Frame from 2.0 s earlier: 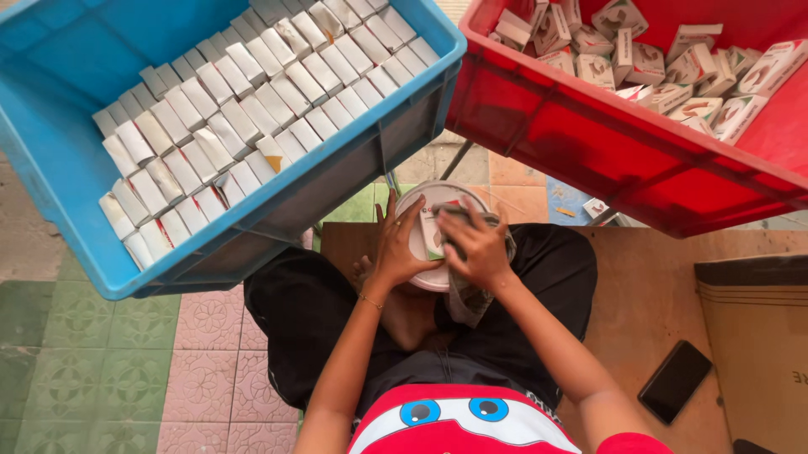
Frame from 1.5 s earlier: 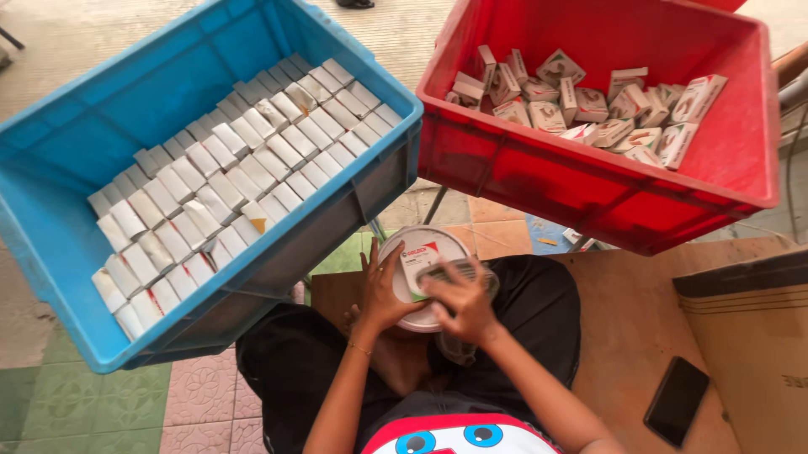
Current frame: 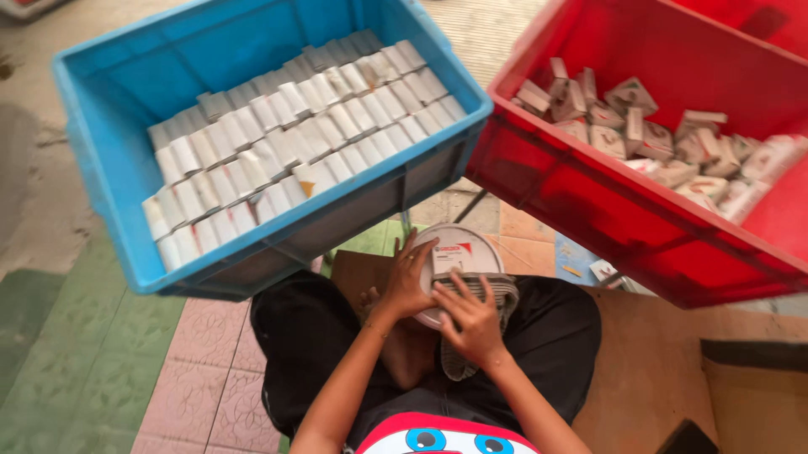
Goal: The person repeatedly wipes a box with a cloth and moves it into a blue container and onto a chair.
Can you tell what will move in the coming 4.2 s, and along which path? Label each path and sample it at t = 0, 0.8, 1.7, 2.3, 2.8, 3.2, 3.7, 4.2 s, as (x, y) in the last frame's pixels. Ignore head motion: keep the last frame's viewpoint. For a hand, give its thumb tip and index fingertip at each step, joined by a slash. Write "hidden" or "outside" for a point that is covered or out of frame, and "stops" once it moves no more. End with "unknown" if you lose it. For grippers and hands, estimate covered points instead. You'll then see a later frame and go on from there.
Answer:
small white printed box: (452, 267) (434, 270) (230, 144) (51, 123) (103, 140) (126, 164) (151, 171) (151, 171)
striped grey-brown cloth: (481, 315) (483, 307) (483, 271) stops
left hand: (446, 302)/(439, 241) (433, 286)/(408, 256) (266, 227)/(217, 174) (118, 169)/(51, 144) (150, 183)/(110, 154) (140, 181)/(124, 167) (92, 195)/(71, 171) (98, 194)/(77, 173)
right hand: (440, 312)/(434, 289) (437, 264)/(454, 245) (264, 201)/(256, 134) (60, 119)/(44, 91) (87, 115)/(93, 115) (89, 144)/(114, 143) (145, 175)/(146, 163) (143, 183)/(142, 166)

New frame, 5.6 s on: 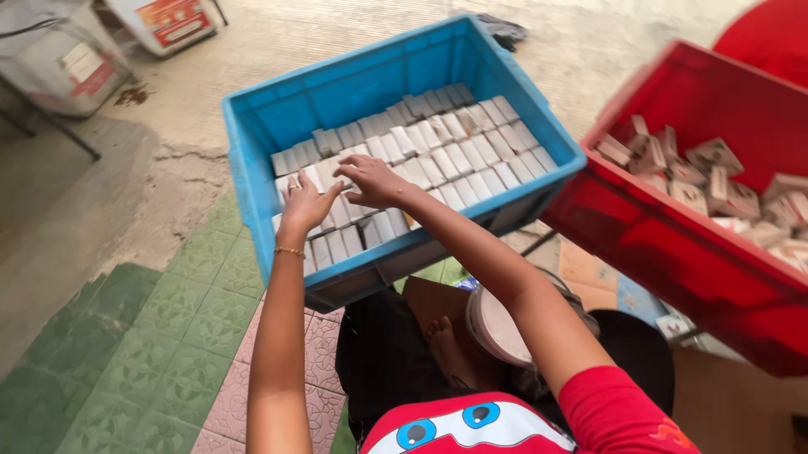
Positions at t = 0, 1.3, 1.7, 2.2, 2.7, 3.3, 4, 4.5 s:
small white printed box: hidden (689, 181) (689, 181) (663, 196) (676, 196) (709, 160) (777, 148) (660, 212)
left hand: (346, 181)/(303, 173) (702, 199)/(689, 186) (663, 218)/(635, 199) (634, 183)/(625, 181) (686, 173)/(657, 188) (704, 127)/(685, 156) (742, 118)/(754, 121) (635, 209)/(613, 184)
right hand: (348, 195)/(337, 177) (768, 166)/(758, 163) (714, 182)/(709, 185) (654, 214)/(667, 201) (688, 206)/(693, 192) (705, 163)/(710, 149) (791, 181)/outside (666, 253)/(686, 219)

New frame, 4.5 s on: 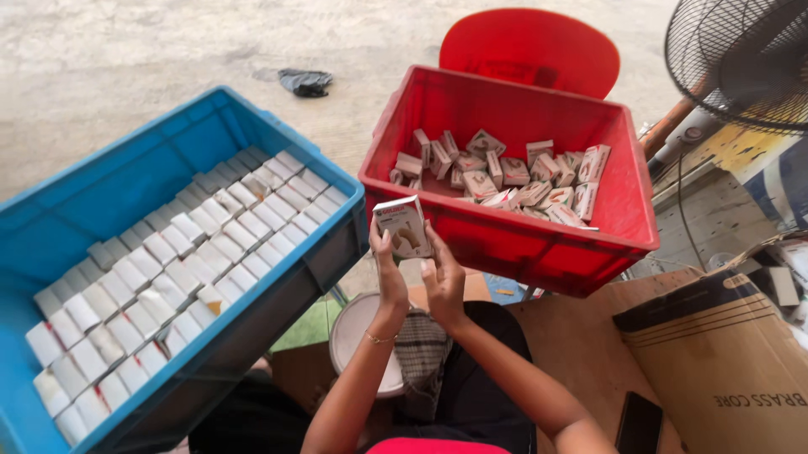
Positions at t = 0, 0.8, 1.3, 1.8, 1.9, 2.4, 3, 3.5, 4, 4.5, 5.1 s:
striped grey-brown cloth: (422, 356) (422, 356) (434, 340) (429, 347) (427, 351) (419, 349) (424, 348) (418, 360) stops
small white printed box: (403, 230) (352, 334) (354, 334) (362, 334) (370, 334) (376, 328) stops
left hand: (386, 233)/(372, 214) (362, 351)/(328, 330) (376, 371)/(326, 314) (373, 370)/(342, 311) (376, 369)/(350, 310) (381, 362)/(365, 307) stops
right hand: (420, 260)/(425, 226) (374, 357)/(370, 323) (391, 332)/(388, 313) (396, 333)/(396, 332) (387, 343)/(385, 340) (372, 370)/(358, 355) (370, 359)/(364, 347) (371, 353)/(361, 341) (371, 358)/(368, 335) (378, 363)/(364, 354) (389, 353)/(365, 346)

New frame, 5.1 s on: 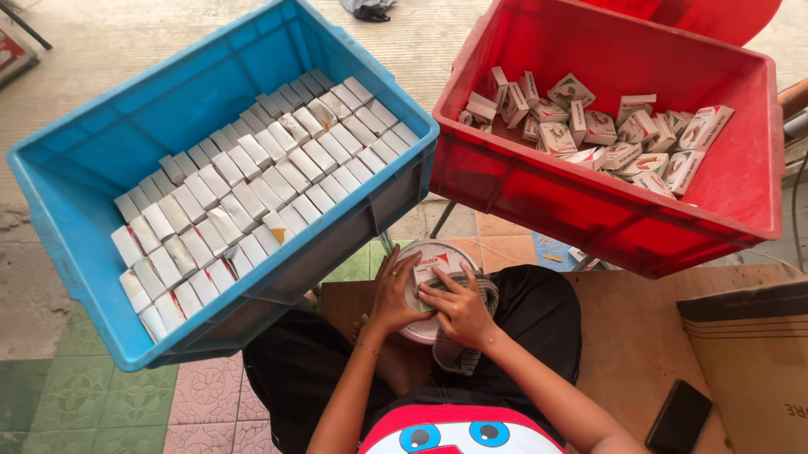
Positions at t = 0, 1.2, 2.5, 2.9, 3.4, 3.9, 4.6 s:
right hand: (442, 305)/(418, 295) (428, 299)/(414, 284) (428, 293)/(418, 280) (429, 291)/(417, 285) (426, 296)/(426, 267) (412, 304)/(413, 273) (439, 311)/(427, 300)

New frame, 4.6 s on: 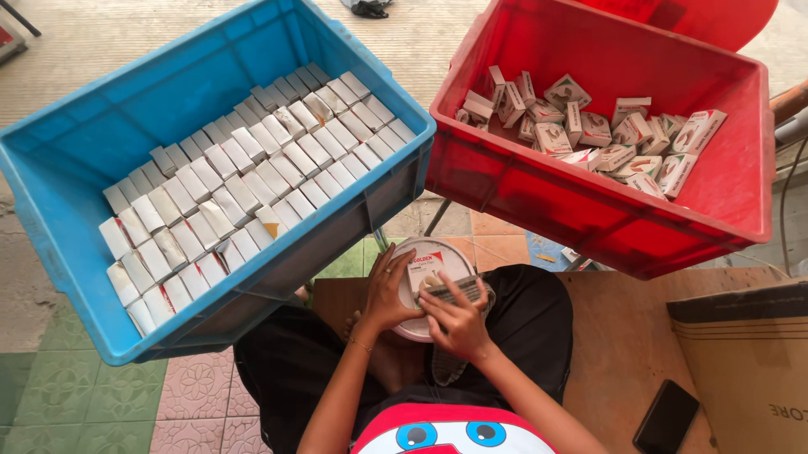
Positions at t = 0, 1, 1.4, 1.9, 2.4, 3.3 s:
right hand: (434, 310)/(422, 299) (421, 291)/(416, 271) (428, 296)/(419, 281) (421, 303)/(411, 287) (429, 298)/(419, 284) (432, 297)/(422, 282)

